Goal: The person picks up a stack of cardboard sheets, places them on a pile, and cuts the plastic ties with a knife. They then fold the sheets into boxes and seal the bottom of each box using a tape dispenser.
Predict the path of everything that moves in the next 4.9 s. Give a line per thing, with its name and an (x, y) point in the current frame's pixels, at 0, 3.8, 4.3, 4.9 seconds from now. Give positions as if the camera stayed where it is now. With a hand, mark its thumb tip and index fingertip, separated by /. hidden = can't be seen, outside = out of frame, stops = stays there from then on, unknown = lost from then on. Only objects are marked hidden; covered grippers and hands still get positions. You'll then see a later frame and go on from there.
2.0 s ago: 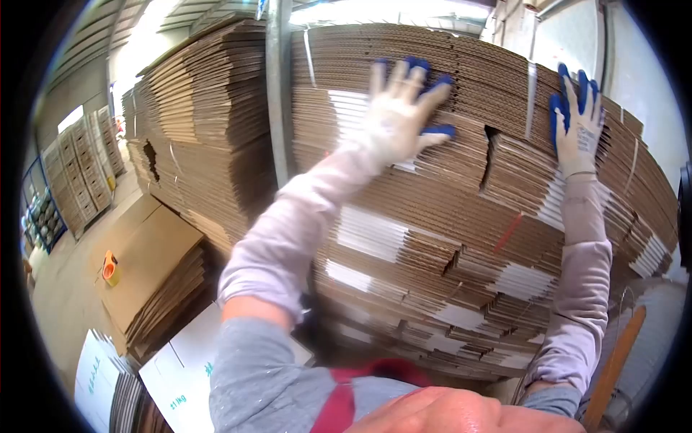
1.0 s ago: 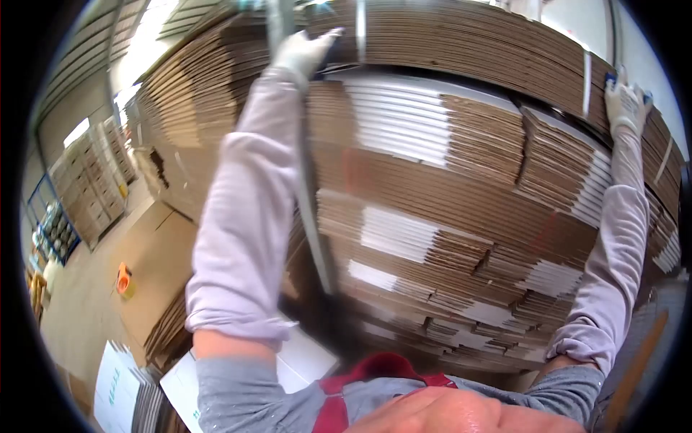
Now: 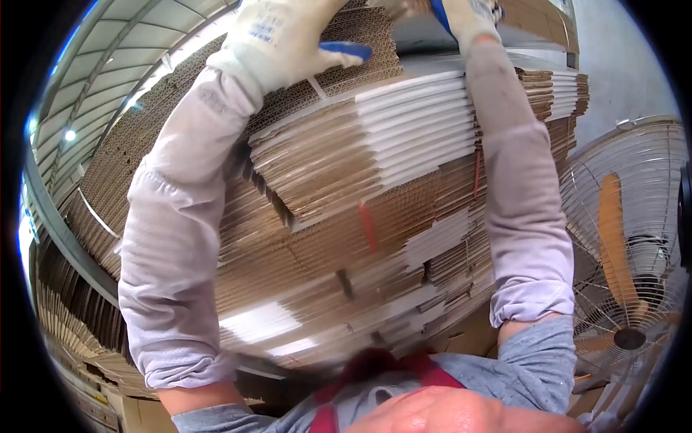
strapped bundle of white flat cartons: (497, 19) hidden hidden outside

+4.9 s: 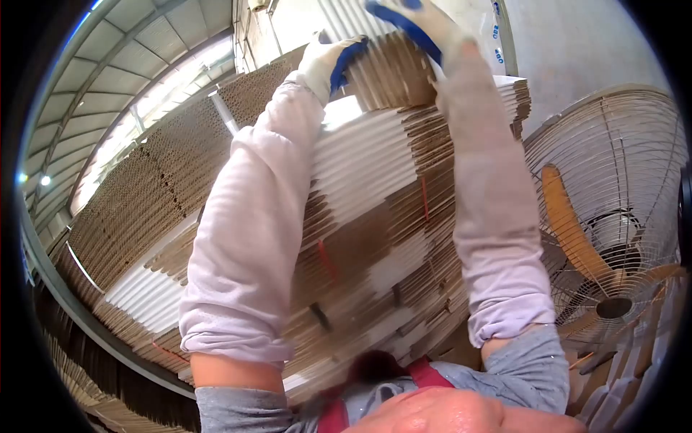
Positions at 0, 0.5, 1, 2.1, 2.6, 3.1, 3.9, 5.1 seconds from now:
strapped bundle of white flat cartons: (381, 49) (403, 62) (333, 40) (295, 263) (247, 421) outside outside outside
left hand: (354, 47)/(350, 33) (372, 68)/(365, 58) unknown
right hand: outside (437, 40)/(431, 37) (567, 106)/(539, 57) (460, 303)/(447, 294) (239, 424)/(194, 384) outside (298, 416)/(273, 381) (357, 33)/(350, 41)

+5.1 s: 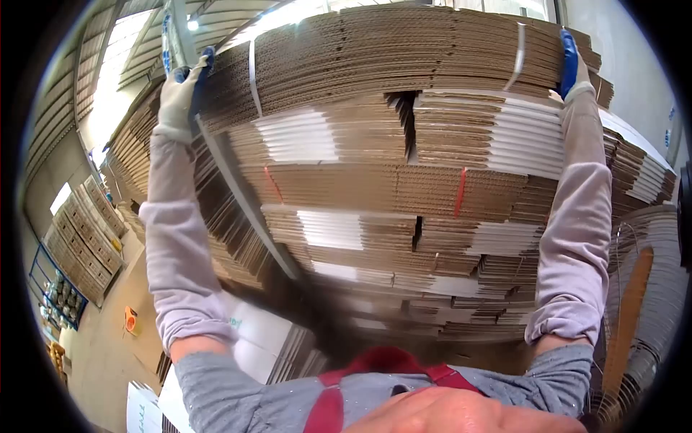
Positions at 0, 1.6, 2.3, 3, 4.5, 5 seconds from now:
strapped bundle of white flat cartons: (378, 56) (177, 349) (181, 415) (187, 410) stops
left hand: (200, 63)/(193, 72) (178, 314)/(179, 306) outside outside outside/(535, 417) outside

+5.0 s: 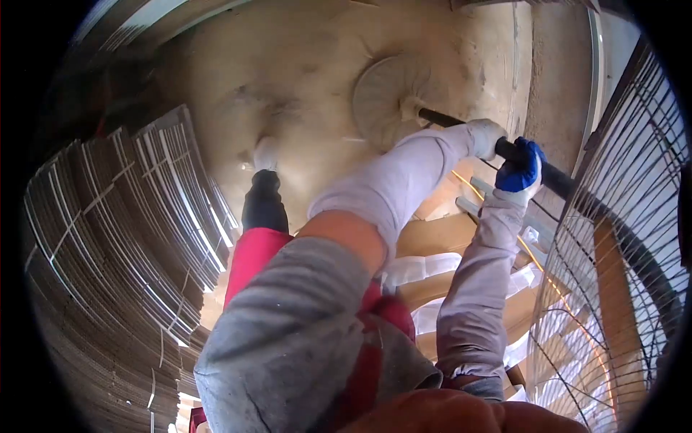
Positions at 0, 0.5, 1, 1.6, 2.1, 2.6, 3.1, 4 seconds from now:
pedestal fan with orange blades: (627, 298) (593, 373) outside hidden hidden hidden hidden hidden
orange power cord: (535, 260) (535, 260) (535, 260) (535, 260) (535, 260) (535, 260) (535, 260) (516, 347)
left hand: (489, 155)/(494, 150) (420, 164)/(430, 158) (371, 185)/(376, 162) unknown
right hand: (517, 150)/(520, 142) (430, 168)/(439, 150) (387, 182)/(405, 166) (333, 295)/(372, 266) (373, 253)/(401, 223) (436, 351)/(433, 320) (405, 221)/(405, 205) (518, 374)/(512, 374)

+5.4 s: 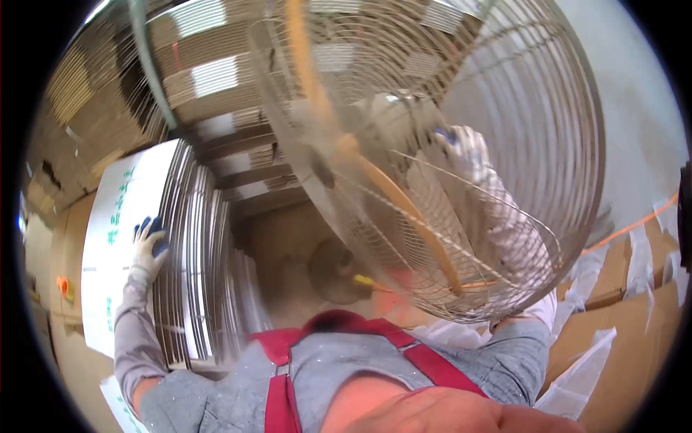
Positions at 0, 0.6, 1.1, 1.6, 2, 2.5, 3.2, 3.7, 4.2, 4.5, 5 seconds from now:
pedestal fan with orange blades: (378, 152) (338, 213) stops
left hand: (163, 253)/(160, 236) (166, 371)/(160, 351) outside outside unknown
right hand: (448, 151)/(443, 135) (379, 328)/(381, 324) (287, 348)/(285, 344) outside/(180, 430) outside outside outside outside (83, 379)/(86, 379) unknown

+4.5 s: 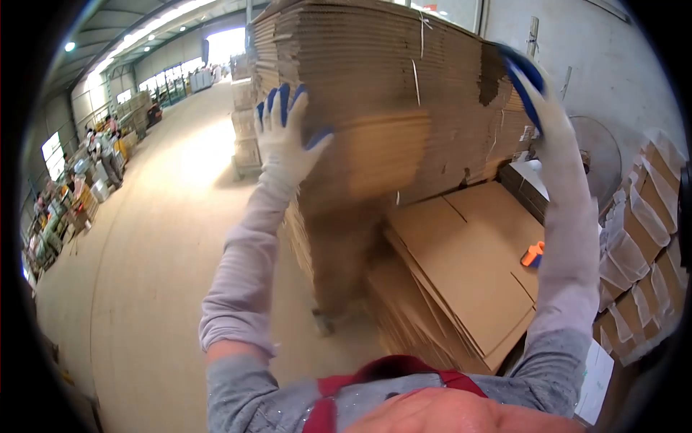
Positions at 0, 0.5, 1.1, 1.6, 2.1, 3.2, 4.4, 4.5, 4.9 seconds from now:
strapped bundle of white flat cartons: (595, 381) (595, 381) (595, 381) (595, 381) (595, 381) (545, 408) (565, 398) stops
knife with wooden handle: hidden hidden (666, 219) outside (607, 424) hidden (552, 420) (551, 420) (545, 421)
left hand: (328, 138)/(312, 101) (348, 141)/(346, 114) (335, 120)/(333, 95) (550, 382)/(564, 363) (530, 346)/(521, 350) (502, 382)/(497, 386) (525, 400)/(520, 385) stops
right hand: (513, 70)/(507, 52) outside (670, 239)/(673, 211) outside (598, 427)/(599, 426) outside outside/(561, 421) outside/(559, 421) (551, 431)/(553, 421)

